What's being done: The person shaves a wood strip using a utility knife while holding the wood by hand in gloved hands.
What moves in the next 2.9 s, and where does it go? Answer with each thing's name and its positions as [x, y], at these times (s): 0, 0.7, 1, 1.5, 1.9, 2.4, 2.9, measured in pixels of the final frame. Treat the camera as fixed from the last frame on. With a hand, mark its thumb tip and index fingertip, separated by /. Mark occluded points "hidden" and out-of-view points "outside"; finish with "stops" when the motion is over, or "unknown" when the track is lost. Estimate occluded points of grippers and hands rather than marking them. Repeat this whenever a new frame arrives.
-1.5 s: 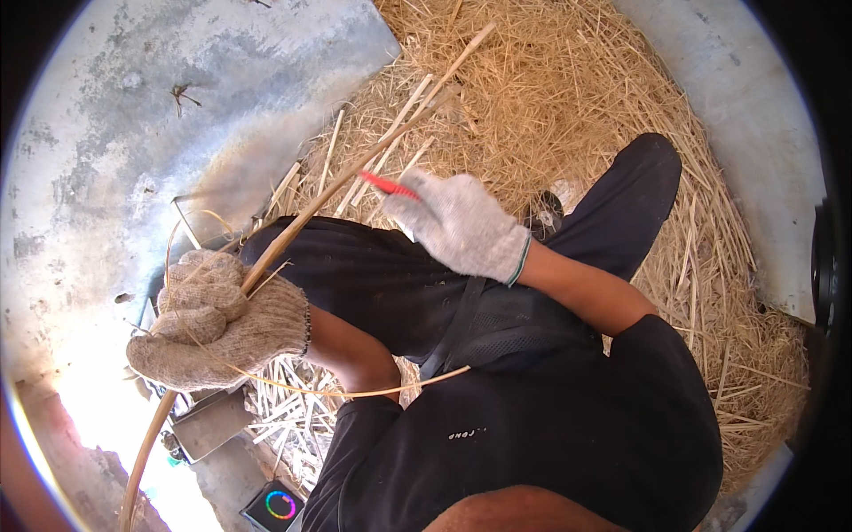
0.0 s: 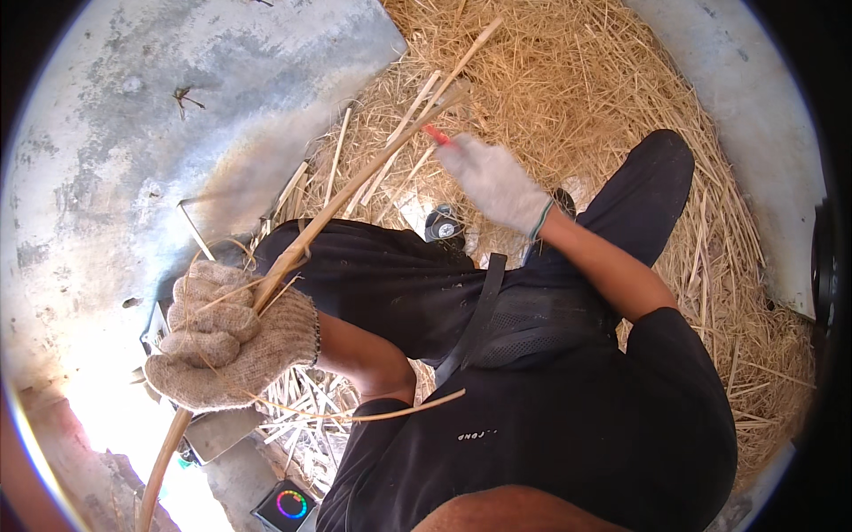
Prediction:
long wood strip: [306, 237] [292, 242] [303, 247] [294, 247] [283, 249] [298, 251] [294, 252]
red utility knife: [439, 137] [413, 141] [460, 126] [418, 150] [413, 126] [459, 123] [390, 193]
left hand: [158, 388]/[208, 355] [152, 349]/[206, 353] [167, 366]/[217, 360] [156, 354]/[207, 349] [153, 351]/[214, 359] [165, 376]/[221, 351] [165, 385]/[225, 358]
right hand: [440, 156]/[453, 162] [414, 156]/[430, 158] [451, 140]/[469, 144] [419, 164]/[430, 157] [415, 146]/[435, 153] [458, 133]/[481, 135] [396, 205]/[406, 195]

